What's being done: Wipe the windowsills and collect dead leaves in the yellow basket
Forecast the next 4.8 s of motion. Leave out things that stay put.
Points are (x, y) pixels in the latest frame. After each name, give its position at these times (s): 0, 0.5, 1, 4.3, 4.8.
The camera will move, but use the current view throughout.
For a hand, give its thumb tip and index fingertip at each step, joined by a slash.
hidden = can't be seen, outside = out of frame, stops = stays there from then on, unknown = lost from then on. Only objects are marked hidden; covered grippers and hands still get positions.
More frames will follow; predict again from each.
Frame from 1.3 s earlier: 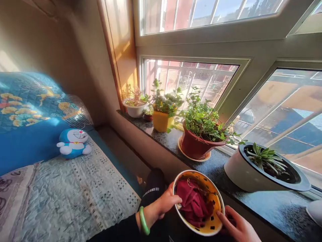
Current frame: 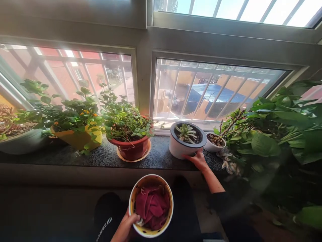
yellow basket: (151, 206) (149, 206) (144, 206) hidden hidden
maroon cloth: (152, 206) (150, 207) (144, 208) hidden hidden
large red pot with leafy plant: (131, 143) (131, 143) (137, 144) (153, 142) (153, 142)
small dark red pot with succulent: (57, 141) (57, 141) (57, 141) (57, 144) (61, 147)
left hand: (141, 216)/(140, 201) (136, 219)/(138, 206) (129, 224)/(132, 204) unknown
right hand: (183, 153)/(193, 142) (160, 168)/(163, 153) (151, 141)/(149, 138) (65, 144)/(65, 143) (65, 153)/(72, 142)

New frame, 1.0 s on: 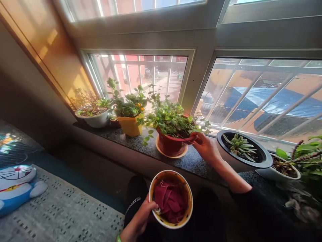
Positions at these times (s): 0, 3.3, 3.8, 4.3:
maroon cloth: (171, 200) hidden hidden (164, 203)
large red pot with leafy plant: (174, 140) (187, 143) stops
small dark red pot with succulent: (115, 121) (115, 124) (117, 127) (120, 125)
right hand: (190, 141)/(189, 137) (118, 125)/(118, 125) (118, 132)/(123, 125) (204, 205)/(200, 195)

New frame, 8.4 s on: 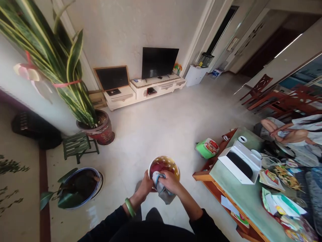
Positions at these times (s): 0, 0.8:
yellow basket: (164, 171) (191, 112)
maroon cloth: (158, 169) (191, 113)
grey cloth: (164, 188) (203, 108)
left hand: (159, 178)/(154, 171) (189, 113)/(185, 113)
right hand: (158, 177)/(154, 178) (205, 104)/(202, 107)

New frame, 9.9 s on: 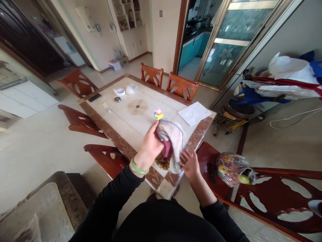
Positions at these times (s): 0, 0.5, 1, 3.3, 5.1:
maroon cloth: (166, 146) (173, 161) (163, 164) (189, 152) (199, 151)
grey cloth: (174, 140) (179, 149) (167, 152) (186, 141) (194, 140)
teal bag: hidden hidden outside (197, 117) (197, 119)
left hand: (161, 119)/(165, 121) (167, 144)/(166, 141) (159, 144)/(161, 142) (178, 138)/(175, 136) (166, 160)/(161, 159)
right hand: (190, 148)/(182, 149) (195, 140)/(183, 139) (183, 146)/(175, 145) (207, 126)/(213, 124) (197, 142)/(197, 141)

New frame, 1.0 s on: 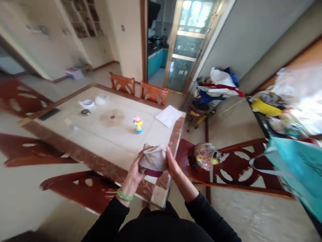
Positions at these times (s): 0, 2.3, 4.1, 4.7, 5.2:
yellow basket: (152, 167) (152, 167) (156, 165) (154, 157) (225, 148)
maroon cloth: (152, 171) (173, 153) (181, 149) (225, 165) (280, 185)
grey cloth: (153, 158) (168, 143) (174, 141) (226, 156) (292, 176)
teal bag: (297, 171) (173, 120) stops
left hand: (144, 153)/(146, 150) (161, 142)/(158, 141) (154, 167)/(149, 167) (156, 163)/(153, 160) (221, 151)/(223, 148)
right hand: (167, 148)/(160, 149) (181, 126)/(185, 124) (177, 142)/(176, 141) unknown

